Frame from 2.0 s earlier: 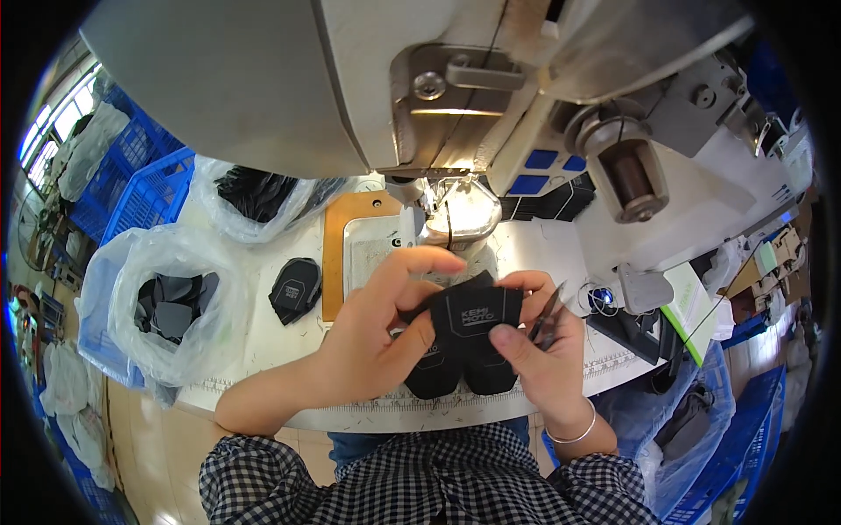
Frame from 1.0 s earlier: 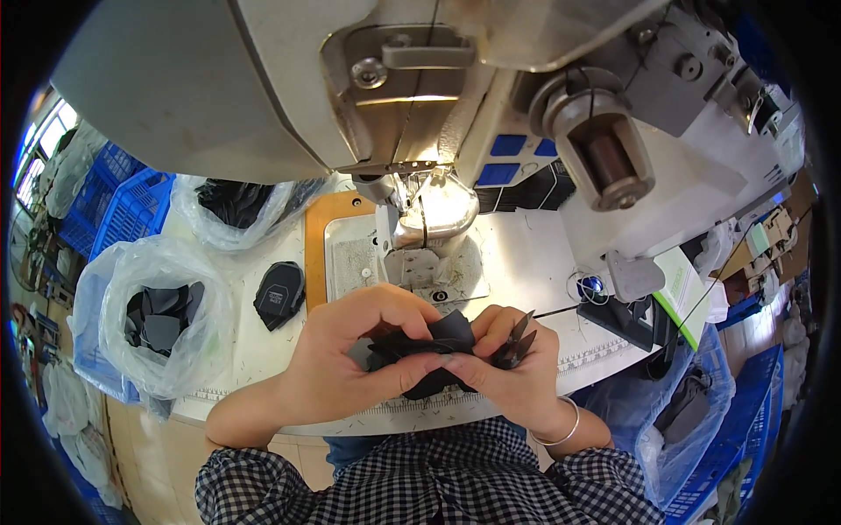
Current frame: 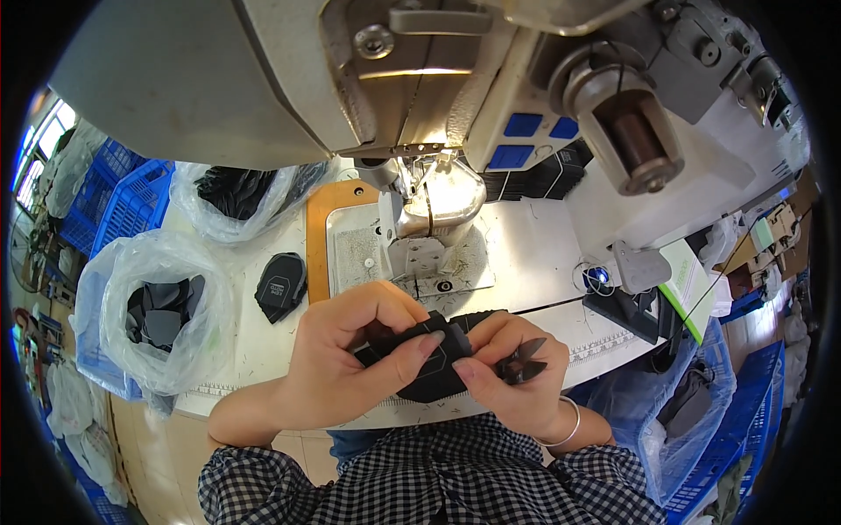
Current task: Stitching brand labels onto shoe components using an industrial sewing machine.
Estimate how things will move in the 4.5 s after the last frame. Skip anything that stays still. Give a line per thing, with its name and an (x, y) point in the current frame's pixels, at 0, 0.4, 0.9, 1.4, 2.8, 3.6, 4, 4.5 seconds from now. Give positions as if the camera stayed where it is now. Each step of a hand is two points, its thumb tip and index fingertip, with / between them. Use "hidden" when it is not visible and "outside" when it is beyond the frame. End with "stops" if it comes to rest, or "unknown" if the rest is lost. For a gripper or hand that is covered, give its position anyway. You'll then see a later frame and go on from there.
black KEMIMOTO logo fabric piece: (427, 360) (424, 361) (406, 309) (385, 253) (380, 248) (381, 238) (381, 231) (381, 228)
dark metal thread snips: (520, 364) (520, 363) (493, 298) (480, 244) (475, 246) (479, 252) (532, 300) (604, 303)
left hand: (425, 351)/(407, 344) (426, 354)/(406, 347) (412, 290)/(407, 289) (392, 210)/(399, 205) (384, 204)/(377, 189) (394, 208)/(394, 202) (384, 203)/(393, 187) (382, 203)/(389, 184)
right hand: (457, 370)/(478, 369) (457, 368)/(470, 362) (451, 303)/(448, 307) (435, 250)/(426, 271) (429, 245)/(422, 267) (435, 260)/(425, 274) (494, 302)/(483, 308) (585, 289)/(571, 298)

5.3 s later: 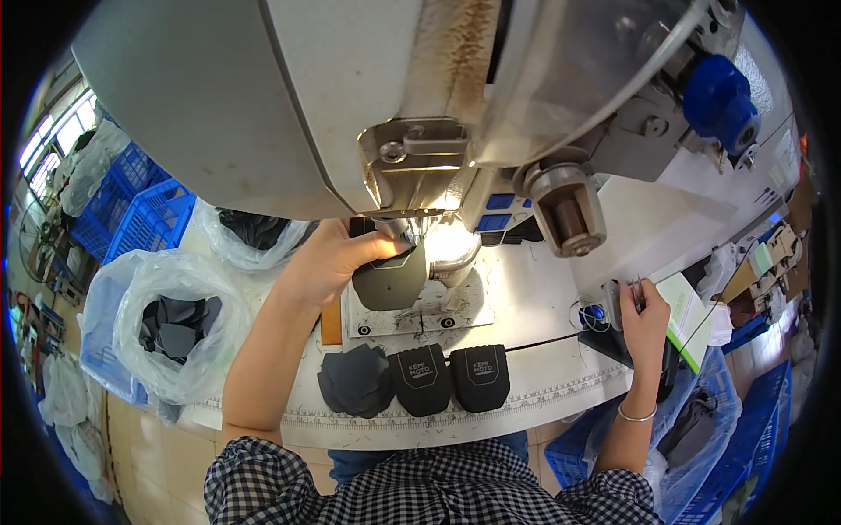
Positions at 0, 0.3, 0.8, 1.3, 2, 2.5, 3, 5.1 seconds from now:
black KEMIMOTO logo fabric piece: (390, 268) (391, 272) (391, 272) (390, 261) (389, 256) (391, 258) (387, 255) (372, 245)
dark metal thread snips: (640, 297) (638, 297) (646, 319) (599, 334) (467, 282) (471, 280) (468, 281) (534, 311)
left hand: (392, 245)/(399, 227) (394, 249)/(401, 234) (394, 248)/(399, 237) (390, 233)/(397, 218) (392, 259)/(403, 243) (391, 265)/(394, 265) (401, 270)/(403, 268) (392, 244)/(397, 244)
right hand: (627, 287)/(637, 303) (627, 289)/(637, 304) (632, 300)/(638, 318) (576, 320)/(585, 329) (434, 293)/(415, 304) (429, 288)/(422, 307) (425, 290)/(418, 310) (513, 304)/(500, 313)

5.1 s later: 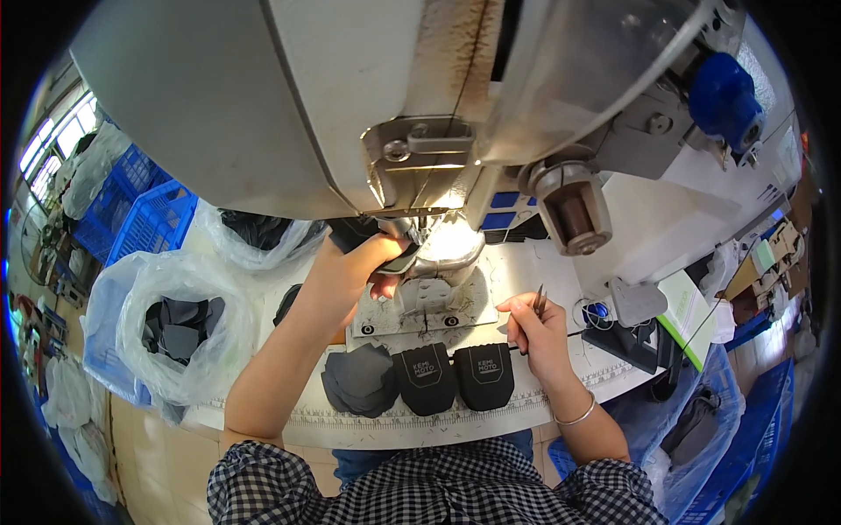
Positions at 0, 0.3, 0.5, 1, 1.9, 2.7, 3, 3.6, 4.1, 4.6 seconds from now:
black KEMIMOTO logo fabric piece: (374, 243) (367, 240) (369, 246) (368, 244) (366, 251) (384, 269) (387, 268) (386, 260) (392, 264) (387, 258)
dark metal thread snips: (537, 308) (537, 309) (537, 310) (534, 310) (538, 308) (462, 288) (462, 288) (518, 300) (520, 296) (505, 302)
left hand: (395, 242)/(400, 242) (400, 243)/(401, 243) (398, 261)/(396, 266) (408, 254)/(403, 245) (411, 260)/(408, 256) (397, 260)/(404, 234) (403, 264)/(406, 234) (400, 255)/(402, 236) (413, 263)/(405, 252) (403, 276)/(397, 278)

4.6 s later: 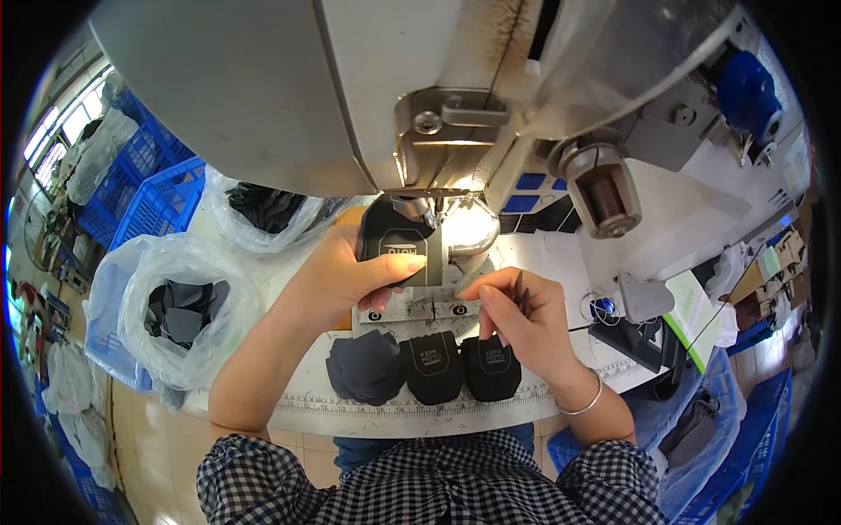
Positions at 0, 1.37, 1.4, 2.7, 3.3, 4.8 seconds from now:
black KEMIMOTO logo fabric piece: (401, 244) (397, 221) stops
dark metal thread snips: (519, 293) (596, 306) (606, 307) (650, 304) (657, 326) (619, 337)
left hand: (417, 263)/(410, 265) (412, 215)/(414, 217) (412, 216)/(413, 218) (415, 227)/(414, 219) (416, 229)/(418, 219) (402, 207)/(407, 213)
right hand: (487, 294)/(474, 301) (556, 302)/(542, 306) (570, 302)/(556, 305) (638, 295)/(646, 315) (649, 306)/(648, 326) (601, 324)/(605, 330)

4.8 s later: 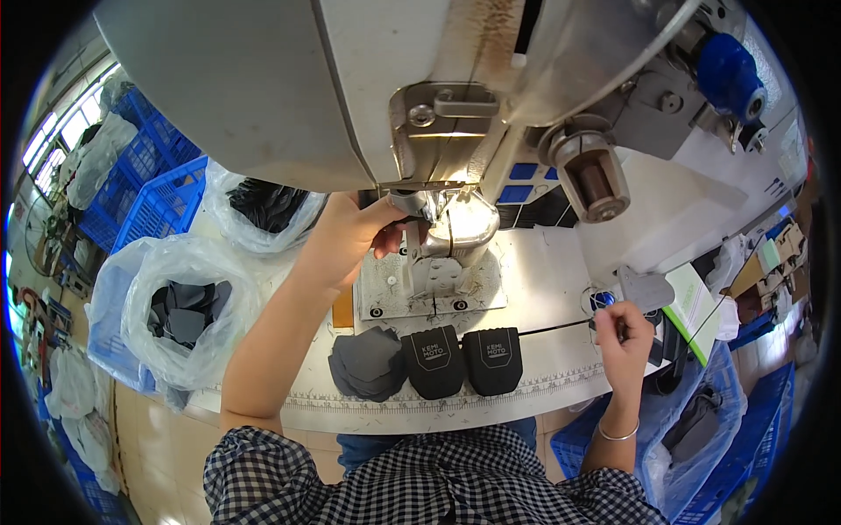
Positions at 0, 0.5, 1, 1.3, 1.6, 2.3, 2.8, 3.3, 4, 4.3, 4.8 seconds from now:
black KEMIMOTO logo fabric piece: (390, 217) (395, 362) (409, 361) (310, 279) (298, 299) (311, 292) stops
black KEMIMOTO logo fabric piece: (493, 360) (493, 360) (493, 360) (493, 360) (493, 360) (512, 344) (447, 356) (451, 348) (443, 357) stops
grey fabric backing piece: (368, 362) (368, 362) (368, 362) (368, 362) (368, 362) (374, 358) (404, 342) hidden hidden hidden hidden
dark metal thread snips: (619, 328) (522, 338) (483, 333) (516, 304) (561, 328) (553, 350) (523, 363) (534, 342) (521, 365) stops
left hand: (400, 201)/(405, 208) (388, 349)/(402, 341) (399, 362)/(419, 355) (341, 304)/(326, 271) (297, 294)/(287, 278) (368, 348)/(359, 331) (417, 328)/(429, 316) (426, 334)/(448, 308) (431, 354)/(425, 348) stops
right hand: (601, 315)/(605, 322) (517, 345)/(513, 301) (473, 339)/(477, 309) (518, 319)/(519, 304) (538, 335)/(531, 328) (523, 350)/(533, 324) (490, 357)/(486, 332) (484, 356)/(490, 355) (468, 376)/(484, 373) stops

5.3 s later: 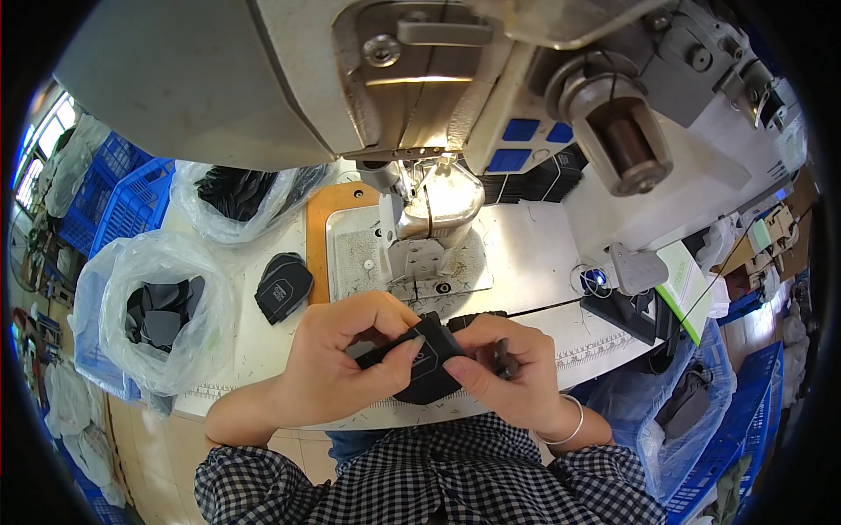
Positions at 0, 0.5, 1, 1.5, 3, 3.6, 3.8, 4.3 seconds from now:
black KEMIMOTO logo fabric piece: (422, 360) (407, 317) (387, 252) (384, 253) (380, 246) (380, 234) (378, 232) (382, 227)
dark metal thread snips: (502, 360) (494, 314) (477, 242) (473, 248) (468, 252) (469, 243) (467, 242) (475, 246)
left hand: (414, 351)/(399, 347) (410, 290)/(402, 295) (396, 217)/(399, 208) (397, 207)/(400, 209) (393, 209)/(391, 204) (385, 197)/(391, 180) (382, 195)/(389, 181) (386, 191)/(395, 174)
right hand: (451, 365)/(455, 354) (441, 315)/(443, 316) (432, 250)/(419, 260) (430, 251)/(420, 264) (424, 257)/(421, 280) (424, 244)/(417, 270) (422, 246)/(418, 272) (436, 251)/(431, 267)

